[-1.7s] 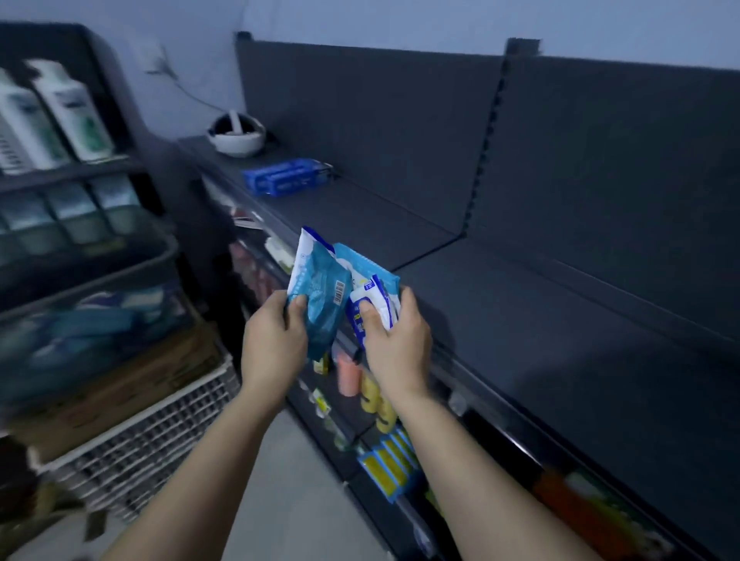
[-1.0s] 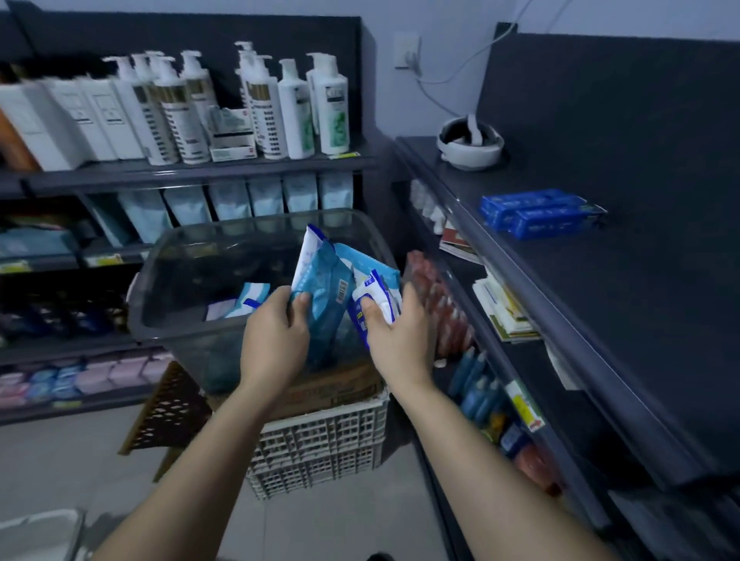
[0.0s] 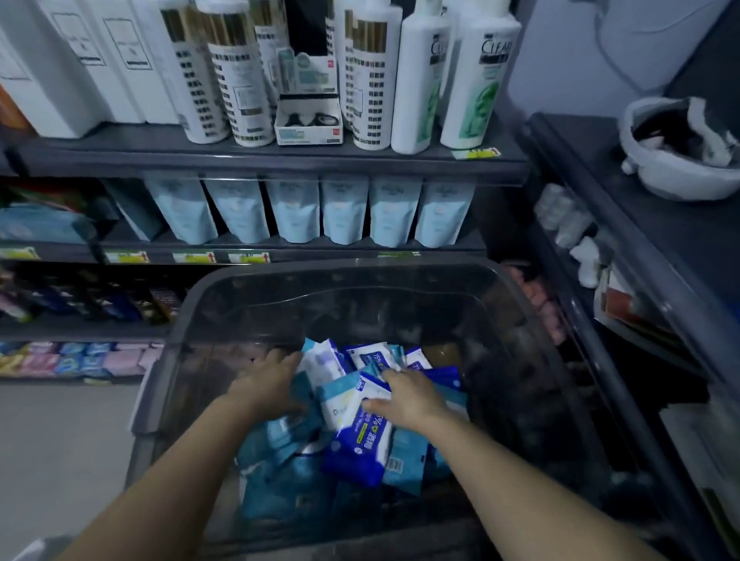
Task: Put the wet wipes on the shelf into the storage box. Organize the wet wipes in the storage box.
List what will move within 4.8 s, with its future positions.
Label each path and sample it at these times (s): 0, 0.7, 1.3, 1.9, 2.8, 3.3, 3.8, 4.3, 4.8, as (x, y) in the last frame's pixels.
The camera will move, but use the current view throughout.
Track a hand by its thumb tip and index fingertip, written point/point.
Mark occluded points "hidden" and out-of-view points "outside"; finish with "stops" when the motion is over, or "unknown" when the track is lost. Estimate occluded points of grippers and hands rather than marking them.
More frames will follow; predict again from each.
bunch of blue and teal wet wipe packs: (358, 426) (399, 388) (399, 388) hidden hidden hidden hidden hidden hidden
teal and white wet wipe pack: hidden hidden hidden (365, 409) (383, 366) (396, 368) (382, 374) (412, 362) (416, 367)
left hand: (304, 409)/(297, 355) (415, 381)/(413, 373) (403, 393)/(406, 369) (340, 369)/(329, 342) (321, 417)/(313, 401) (371, 380)/(361, 377) (388, 399)/(381, 398) (387, 397)/(377, 397) (383, 396)/(375, 398)
right hand: (361, 397)/(384, 373) (411, 404)/(439, 381) (408, 403)/(420, 388) (351, 381)/(365, 361) (405, 426)/(390, 387) (401, 361)/(405, 362) (392, 373)/(400, 364) (416, 396)/(412, 384) (424, 384)/(421, 379)

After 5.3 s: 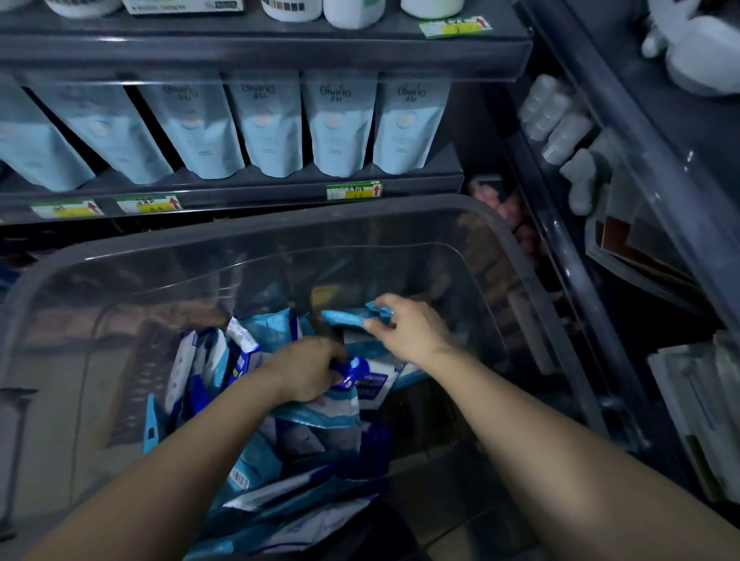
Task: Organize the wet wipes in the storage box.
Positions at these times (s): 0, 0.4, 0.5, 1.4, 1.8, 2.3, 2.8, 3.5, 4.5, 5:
teal and white wet wipe pack: (356, 317) (395, 331) (395, 331) (395, 331) (395, 331) (395, 331) (395, 331) hidden hidden hidden
blue and white alcohol wipe pack: (350, 371) (352, 333) (364, 310) (413, 440) (413, 440) (413, 440) (413, 440) hidden hidden hidden
blue and white alcohol wipe pack: hidden hidden hidden (343, 382) (336, 345) (428, 431) (441, 432) stops
blue and white alcohol wipe pack: hidden hidden hidden hidden (295, 419) (295, 419) (302, 403) (353, 371) (423, 437) (423, 437)
blue and white alcohol wipe pack: hidden hidden hidden hidden hidden hidden hidden hidden (237, 377) (334, 329)
left hand: (340, 373)/(342, 369) (352, 374)/(346, 306) (321, 440)/(325, 371) (317, 363)/(316, 359) (328, 317)/(322, 323) (388, 371)/(380, 356) (297, 360)/(285, 365) (331, 315)/(329, 322) (237, 401)/(201, 350) (211, 368)/(209, 362)
right hand: (363, 319)/(372, 304) (361, 342)/(367, 339) (374, 323)/(380, 315) (362, 389)/(365, 380) (375, 337)/(363, 336) (406, 377)/(409, 361) (319, 419)/(333, 386) (391, 307)/(381, 282) (262, 361)/(266, 339) (382, 300)/(364, 290)

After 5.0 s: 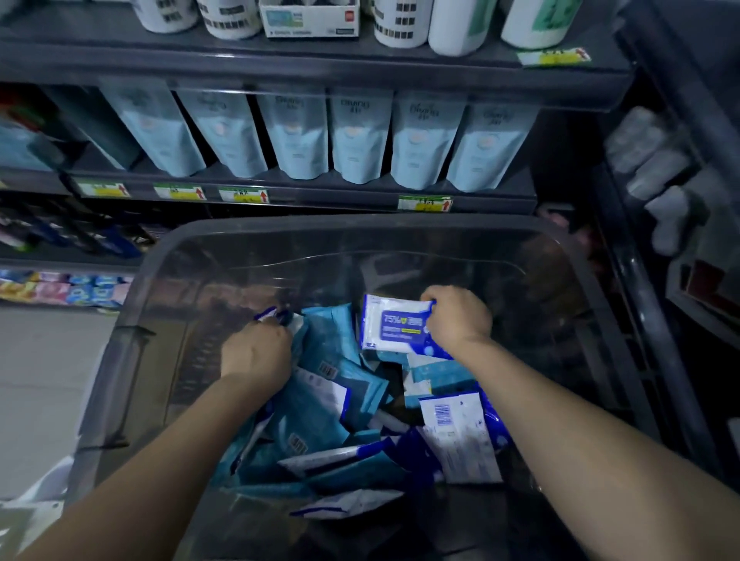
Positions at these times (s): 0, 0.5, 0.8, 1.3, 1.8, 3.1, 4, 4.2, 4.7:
blue and white alcohol wipe pack: (400, 326) (415, 328) (415, 328) (415, 328) (415, 328) (504, 392) (456, 435) stops
teal and white wet wipe pack: (353, 387) (387, 357) (428, 396) (437, 387) (417, 363) hidden hidden hidden hidden
teal and white wet wipe pack: (301, 426) (301, 426) (301, 426) (338, 408) (358, 371) (431, 327) stops
blue and white alcohol wipe pack: hidden hidden hidden hidden (322, 414) (322, 414) (315, 406) (335, 387) (334, 386)
blue and white alcohol wipe pack: hidden hidden hidden hidden (337, 449) (337, 449) (337, 449) (337, 449) (350, 440)
left hand: (277, 345)/(276, 341) (340, 384)/(345, 374) (312, 406)/(327, 382) (331, 387)/(330, 377) (352, 354)/(338, 348) (411, 317)/(408, 310) (293, 356)/(298, 347) (290, 367)/(295, 345) (290, 390)/(297, 370)
right hand: (440, 310)/(423, 298) (396, 344)/(391, 332) (425, 370)/(411, 345) (447, 353)/(427, 330) (426, 331)/(428, 326) (458, 365)/(443, 352) (336, 394)/(344, 396) (376, 364)/(354, 350) (369, 401)/(368, 406)

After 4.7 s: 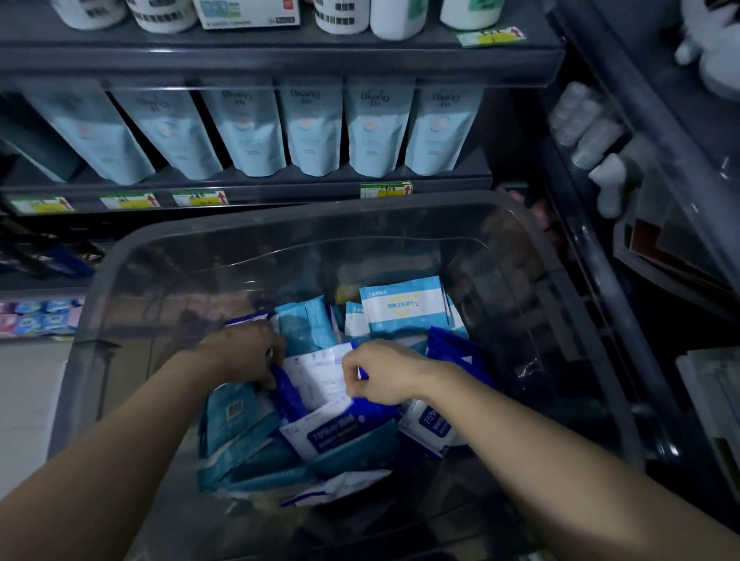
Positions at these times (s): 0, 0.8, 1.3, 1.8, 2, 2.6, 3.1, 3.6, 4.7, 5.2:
blue and white alcohol wipe pack: (314, 377) (363, 345) (445, 417) (425, 420) stops
blue and white alcohol wipe pack: (336, 426) (442, 383) (481, 379) (440, 360) (440, 360) (440, 360) hidden hidden hidden hidden
teal and white wet wipe pack: hidden (317, 374) (317, 374) (314, 364) (314, 375) (387, 304) (404, 308) (404, 308) (404, 308) hidden
teal and white wet wipe pack: hidden hidden hidden hidden hidden hidden hidden hidden (356, 347) (380, 304)
teal and white wet wipe pack: hidden hidden hidden hidden hidden hidden hidden (284, 332) (299, 329) (344, 285)
left hand: (272, 388)/(276, 367) (345, 301)/(341, 302) (434, 407)/(421, 371) (283, 407)/(283, 362) (267, 402)/(272, 370) (357, 318)/(366, 306) (339, 350)/(351, 338) (338, 370)/(335, 356) (300, 379)/(296, 378) (327, 290)/(320, 290)
right hand: (351, 387)/(350, 392) (416, 342)/(427, 336) (468, 362)/(458, 364) (335, 395)/(338, 349) (324, 385)/(333, 361) (417, 306)/(403, 289) (369, 355)/(362, 359) (367, 376)/(355, 355) (367, 369)/(362, 371) (414, 272)/(415, 274)

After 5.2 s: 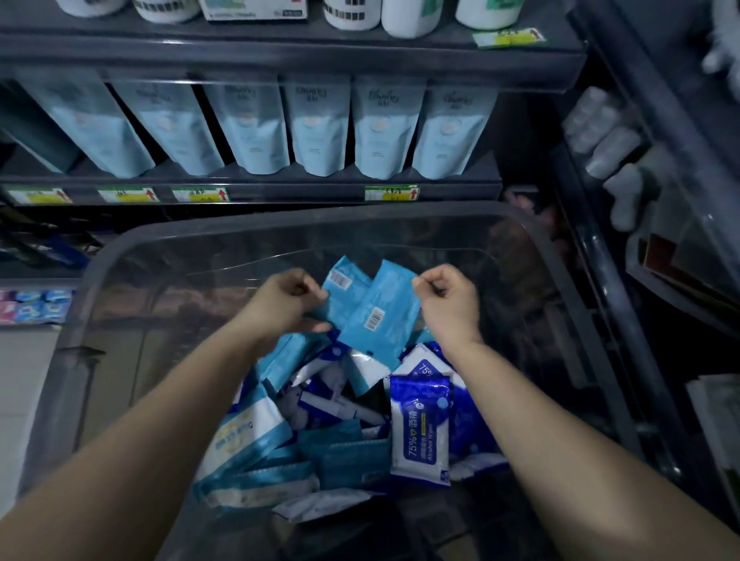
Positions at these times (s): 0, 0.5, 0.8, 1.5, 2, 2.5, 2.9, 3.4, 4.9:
teal and white wet wipe pack: (380, 313) (358, 324) (361, 319) (405, 320) hidden hidden hidden hidden hidden
teal and white wet wipe pack: (343, 291) (309, 334) (301, 338) hidden hidden hidden hidden hidden hidden
blue and white alcohol wipe pack: hidden hidden hidden (302, 333) (326, 307) (425, 291) (425, 341) (436, 441) (436, 441)
teal and white wet wipe pack: hidden hidden hidden hidden (296, 360) (351, 324) (355, 317) (396, 326) (387, 332)
left hand: (325, 297)/(318, 298) (321, 368)/(318, 325) (294, 366)/(280, 345) (290, 327)/(280, 325) (315, 301)/(309, 301) (355, 314)/(350, 302) (345, 310)/(355, 297) (376, 362)/(392, 310) (228, 350)/(230, 338)
right hand: (417, 282)/(417, 284) (365, 346)/(355, 319) (340, 365)/(314, 334) (317, 336)/(329, 293) (340, 288)/(347, 279) (444, 275)/(445, 274) (438, 317)/(438, 313) (430, 359)/(419, 354) (298, 356)/(271, 331)

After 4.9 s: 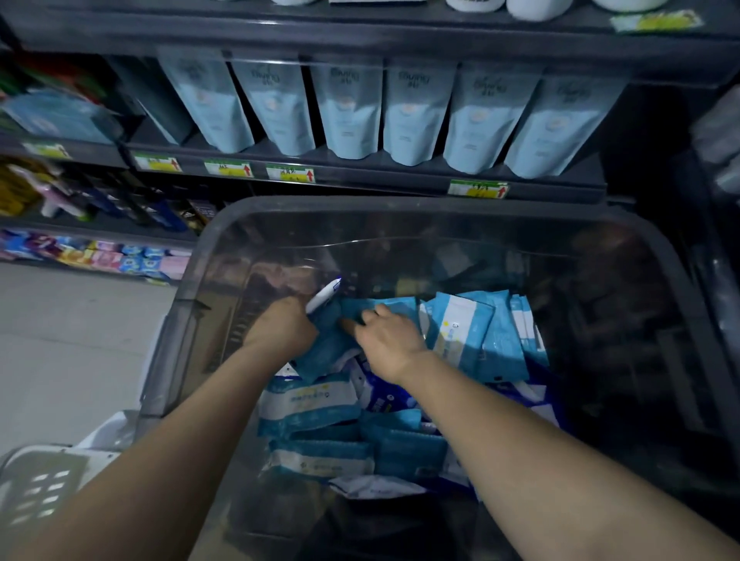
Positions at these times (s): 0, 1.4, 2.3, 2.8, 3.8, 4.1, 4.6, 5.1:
blue and white alcohol wipe pack: (323, 297) (362, 293) (534, 462) (484, 430) stops
blue and white alcohol wipe pack: hidden hidden hidden hidden (393, 353) (386, 341) (388, 313) (390, 330)
teal and white wet wipe pack: hidden hidden hidden hidden hidden (391, 315) (369, 261) (436, 313)
left hand: (304, 324)/(306, 313) (334, 314)/(343, 301) (498, 456)/(528, 430) (366, 338)/(378, 321) (388, 343)/(385, 318) (376, 327)/(368, 317) (408, 329)/(390, 277) (389, 337)/(370, 292)
right hand: (365, 340)/(343, 313) (464, 315)/(455, 323) (493, 318)/(507, 338) (402, 332)/(394, 328) (413, 335)/(419, 326) (406, 327)/(397, 295) (382, 298)/(396, 285) (441, 286)/(443, 300)

